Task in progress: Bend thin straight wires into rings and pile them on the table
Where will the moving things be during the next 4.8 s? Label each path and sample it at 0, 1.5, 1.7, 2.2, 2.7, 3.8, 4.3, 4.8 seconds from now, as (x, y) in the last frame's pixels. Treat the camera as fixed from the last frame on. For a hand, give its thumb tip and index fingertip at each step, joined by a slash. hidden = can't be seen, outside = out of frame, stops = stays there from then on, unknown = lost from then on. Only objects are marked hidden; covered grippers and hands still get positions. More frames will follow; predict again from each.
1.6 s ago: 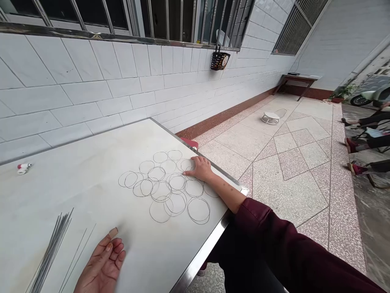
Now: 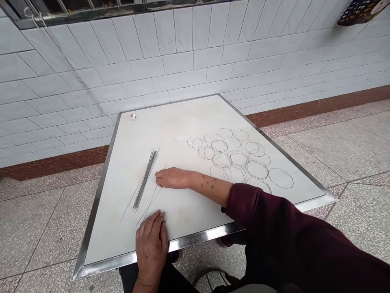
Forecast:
thin metal wire: (153, 198) (204, 234) (209, 245) (221, 265) (224, 274) (224, 285) (223, 283) outside
left hand: (163, 225)/(166, 214) (185, 231)/(185, 209) (186, 236)/(191, 217) (195, 248)/(196, 231) (197, 247)/(195, 233) (188, 251)/(184, 238) (181, 252)/(178, 232) (186, 261)/(182, 236)
right hand: (164, 185)/(166, 188) (196, 235)/(196, 232) (202, 242)/(200, 238) (217, 245)/(215, 242) (223, 255)/(218, 248) (226, 254)/(216, 247) (226, 259)/(215, 251) (241, 251)/(220, 228)

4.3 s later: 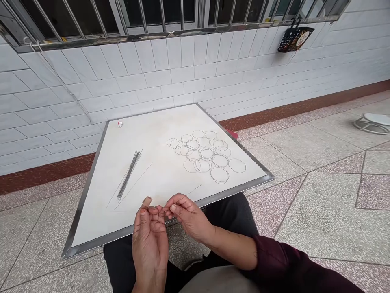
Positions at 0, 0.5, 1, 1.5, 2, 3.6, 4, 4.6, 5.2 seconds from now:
thin metal wire: (161, 210) (160, 212) (164, 226) (171, 250) (176, 263) (186, 272) (188, 271) (192, 265) (195, 255)
left hand: (144, 207)/(145, 199) (145, 208)/(146, 199) (146, 220)/(154, 227) (157, 234)/(166, 229) (164, 242)/(175, 257) unknown
right hand: (171, 206)/(168, 207) (180, 200)/(172, 192) (188, 198)/(167, 195) (191, 212)/(175, 197) (187, 236)/(167, 218) (185, 246)/(171, 247) (181, 246)/(178, 253) (183, 243)/(179, 248) (185, 235)/(183, 243)

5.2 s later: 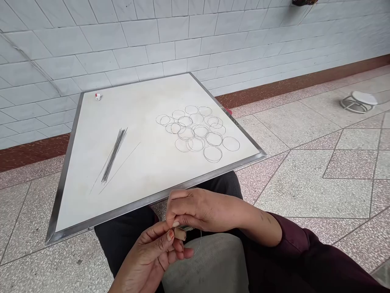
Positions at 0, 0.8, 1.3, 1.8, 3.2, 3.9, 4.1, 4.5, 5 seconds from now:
thin metal wire: (185, 243) (186, 237) (189, 243) (189, 239) (180, 222) (179, 214) (178, 213) (180, 211) (164, 202)
right hand: (174, 223)/(172, 231) (173, 219)/(166, 224) (173, 222)/(169, 230) (174, 221)/(168, 224) (171, 213)/(167, 203) (172, 202)/(169, 198) (173, 201)/(168, 196) (171, 194)/(170, 196) (182, 214)/(175, 204)

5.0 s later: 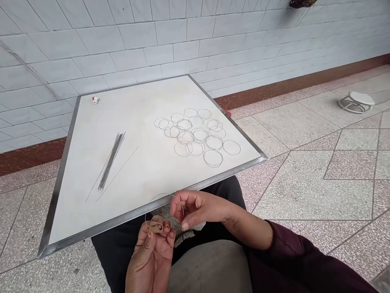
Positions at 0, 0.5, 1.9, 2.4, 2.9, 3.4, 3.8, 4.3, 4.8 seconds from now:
thin metal wire: (163, 214) (157, 208) (170, 212) (172, 211) (172, 211) (174, 214) (175, 215) (175, 210) (174, 211)
left hand: (155, 228)/(154, 230) (152, 221)/(148, 222) unknown
right hand: (182, 229)/(175, 216) (176, 218)/(173, 210) (175, 249)/(161, 176) (173, 245)/(162, 180) (174, 246)/(162, 185) (180, 253)/(165, 183) (180, 251)/(165, 185) (176, 249)/(167, 183) (177, 250)/(167, 182)

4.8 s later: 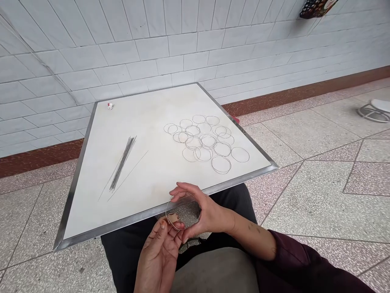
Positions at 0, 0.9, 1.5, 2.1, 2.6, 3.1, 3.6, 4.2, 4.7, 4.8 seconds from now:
thin metal wire: (183, 214) (183, 218) (184, 219) (185, 218) (186, 218) (186, 221) (188, 227) (196, 232) stops
left hand: (167, 220)/(170, 217) (169, 222)/(169, 224) (170, 226)/(172, 227) (171, 224)/(171, 221) (172, 226)/(170, 222) (173, 225)/(169, 223) (175, 229)/(173, 229) (181, 231)/(184, 240) (180, 229)/(186, 233) (178, 228)/(186, 231)
right hand: (186, 253)/(178, 185) (190, 265)/(177, 187) (193, 266)/(171, 200) (195, 266)/(171, 201) (194, 264)/(175, 206) (191, 264)/(174, 206) (189, 265)/(175, 213) (181, 233)/(178, 229) (182, 230)/(180, 229) (182, 228)/(180, 228)

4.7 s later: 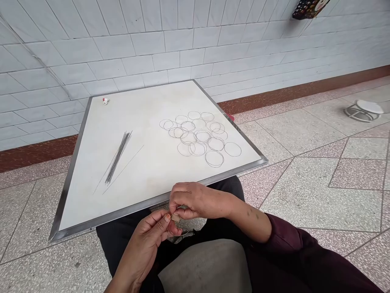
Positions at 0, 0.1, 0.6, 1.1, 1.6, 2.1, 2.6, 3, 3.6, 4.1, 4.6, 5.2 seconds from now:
left hand: (172, 214)/(178, 218) (170, 214)/(178, 217) (170, 215)/(175, 213) (163, 214)/(170, 200) (163, 215)/(171, 211) (166, 217)/(176, 216) (169, 217)/(177, 223) (176, 218)/(179, 223) (176, 219)/(178, 222) (172, 218)/(170, 222) (174, 220)/(171, 224) (169, 220)/(168, 226)
right hand: (174, 216)/(173, 216) (174, 214)/(173, 214) (174, 213)/(172, 214) (175, 212)/(171, 212) (175, 209)/(171, 208) (173, 214)/(173, 213) (173, 215)/(171, 216) (175, 217)/(174, 218) (178, 220)/(171, 216) (179, 209)/(171, 214) (179, 213)/(172, 218) (177, 209)/(172, 207)

